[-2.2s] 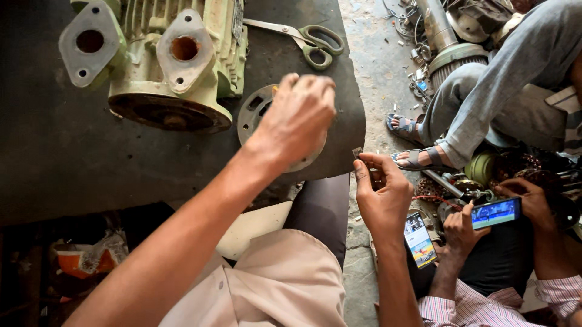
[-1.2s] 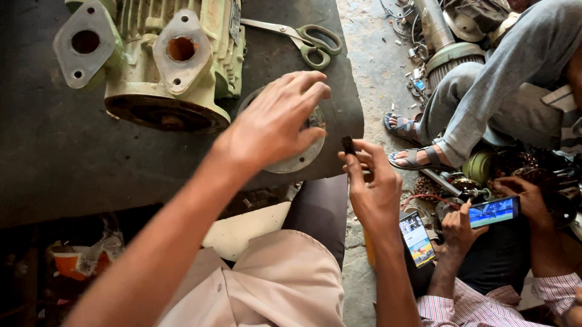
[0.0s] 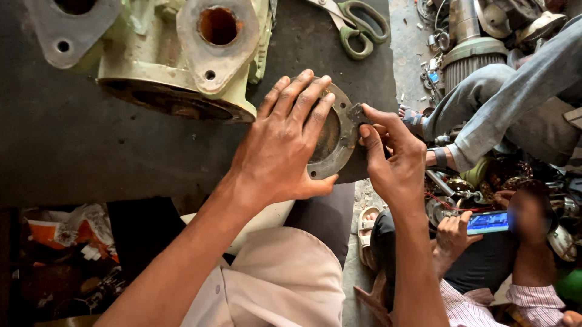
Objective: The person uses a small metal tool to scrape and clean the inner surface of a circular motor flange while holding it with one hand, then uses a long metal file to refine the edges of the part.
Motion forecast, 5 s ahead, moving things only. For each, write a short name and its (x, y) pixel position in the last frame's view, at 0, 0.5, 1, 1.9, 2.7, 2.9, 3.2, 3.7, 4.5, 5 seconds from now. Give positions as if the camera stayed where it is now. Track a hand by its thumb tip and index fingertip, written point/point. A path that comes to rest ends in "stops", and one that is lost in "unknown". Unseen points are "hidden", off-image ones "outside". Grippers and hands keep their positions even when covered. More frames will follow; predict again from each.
round grey metal flange: (307, 130) (307, 129) (308, 129) (303, 128) (306, 123) (303, 122) (299, 119) (302, 124) (304, 115) (304, 141)
long yellow metal blade with dark tip: (362, 116) (377, 129) (367, 138) (370, 173) (386, 220) (384, 220) (378, 237) (382, 225) (378, 223) (377, 225)
left hand: (331, 178)/(327, 93) (331, 180)/(327, 95) (332, 175)/(328, 94) (334, 176)/(323, 89) (338, 160)/(320, 86) (332, 157)/(318, 83) (334, 154)/(311, 80) (332, 157)/(312, 88) (327, 152)/(307, 84) (348, 163)/(327, 63)
right hand: (362, 129)/(365, 107) (374, 139)/(382, 117) (369, 146)/(371, 124) (364, 179)/(379, 146) (341, 155)/(346, 131) (339, 155)/(343, 128) (336, 163)/(338, 136) (338, 157)/(343, 132) (333, 148)/(342, 124) (310, 139)/(306, 114)

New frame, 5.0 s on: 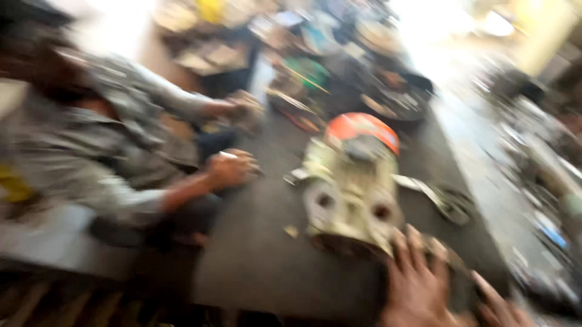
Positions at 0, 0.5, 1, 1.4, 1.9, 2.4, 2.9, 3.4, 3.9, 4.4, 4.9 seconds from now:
round grey metal flange: (435, 271) (421, 255) (425, 259) (426, 257) (430, 259) (426, 257) (425, 259) (425, 263) (428, 266) (428, 266) (430, 270)
left hand: (477, 296)/(446, 218) (435, 298)/(432, 221) (455, 302)/(433, 231) (453, 302)/(436, 231) (455, 307)/(440, 234) (453, 304)/(433, 234) (451, 298)/(435, 232) (452, 307)/(436, 235) outside/(469, 308) outside/(495, 299) (443, 326)/(462, 277)
right hand: (428, 275)/(422, 253) (450, 287)/(452, 271) (462, 286)/(465, 267) (465, 282)/(467, 267) (470, 302)/(470, 284) (464, 282)/(464, 268) (462, 287)/(462, 271) (465, 298)/(468, 273) outside outside outside

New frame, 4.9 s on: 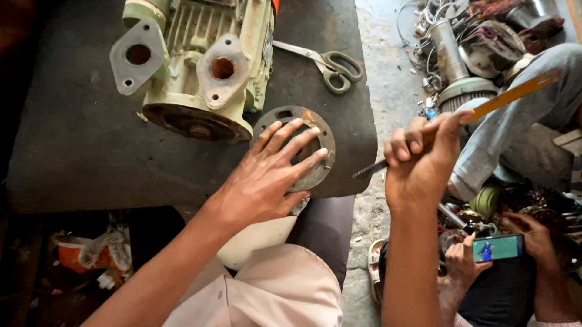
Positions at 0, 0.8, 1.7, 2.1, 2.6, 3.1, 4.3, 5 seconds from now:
round grey metal flange: (294, 148) (299, 130) stops
long yellow metal blade with dark tip: (459, 119) (410, 59) (372, 61) (406, 59) (399, 62) (389, 69) (413, 91) (406, 80)
left hand: (307, 196)/(324, 149) (331, 166)/(323, 116) (330, 159)/(331, 106) stops
right hand: (477, 121)/(432, 134) (414, 65)/(388, 71) (385, 60)/(365, 92) (414, 61)/(392, 89) (414, 63)/(387, 93) (401, 64)/(378, 90) (429, 72)/(404, 100) (421, 80)/(390, 99)

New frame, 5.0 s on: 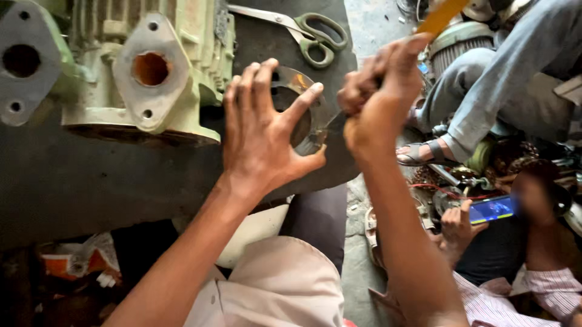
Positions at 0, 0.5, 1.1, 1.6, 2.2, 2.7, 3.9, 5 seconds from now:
long yellow metal blade with dark tip: (415, 42) (413, 33) (454, 39) (436, 104) (426, 122) (421, 129) (409, 145) (398, 147)
left hand: (321, 149)/(320, 83) (318, 149)/(320, 79) (327, 153)/(317, 83) (327, 152)/(312, 120) (307, 136)/(330, 128) (311, 134)/(306, 136) (316, 109)/(315, 87) (330, 124)/(336, 109)
right hand: (436, 42)/(392, 68) (429, 34)/(393, 66) (449, 48)/(423, 50) (437, 107)/(411, 107) (426, 124)/(401, 126) (422, 130)/(399, 131) (409, 147)/(387, 149) (400, 151)/(378, 149)

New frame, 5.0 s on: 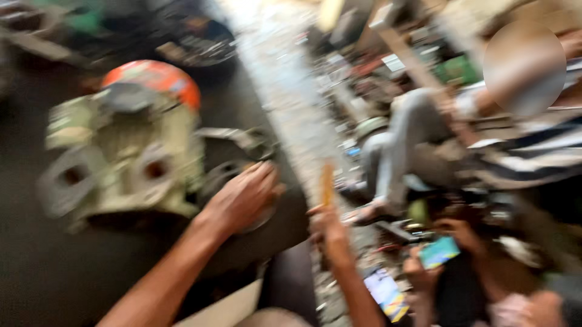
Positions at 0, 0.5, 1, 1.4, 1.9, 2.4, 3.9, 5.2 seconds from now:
long yellow metal blade with dark tip: (326, 207) (321, 213) (328, 211) (330, 210) (314, 193) (349, 226) (330, 149) (320, 140)
left hand: (267, 200)/(270, 188) (247, 146)/(254, 133) (242, 180)/(249, 165) (274, 222)/(268, 190) (281, 195)/(281, 168) (289, 245)/(285, 213) (269, 201)/(265, 183) (273, 228)/(258, 179)
right hand: (328, 210)/(313, 213) (315, 215)/(309, 216) (322, 215)/(316, 216) (324, 215)/(318, 216) (308, 209)/(305, 212) (342, 227)/(335, 228) (315, 167)/(307, 164) (312, 153)/(301, 162)

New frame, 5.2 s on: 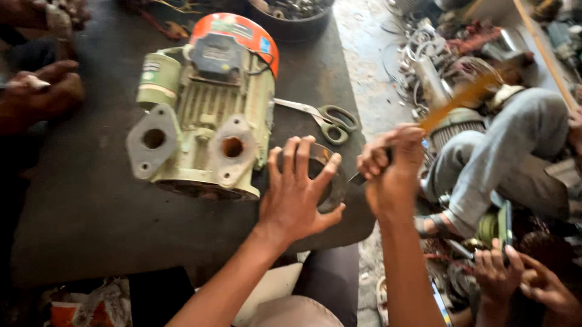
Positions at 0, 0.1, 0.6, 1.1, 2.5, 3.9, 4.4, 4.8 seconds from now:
round grey metal flange: (310, 178) (302, 173) hidden hidden (320, 185) stops
long yellow metal blade with dark tip: (427, 124) (434, 130) hidden hidden (435, 133) (404, 143) (462, 132) (485, 169)
left hand: (341, 211)/(338, 155) (340, 215)/(334, 158) (327, 217)/(320, 166) (336, 213)/(329, 165) (350, 212)/(344, 164) (345, 214)/(342, 161) stops
right hand: (413, 138)/(392, 145) (416, 138)/(395, 155) (330, 132)/(319, 152) (302, 129)/(293, 153) (431, 146)/(399, 168) (416, 148)/(389, 169) (437, 145)/(407, 164) (471, 176)/(428, 181)

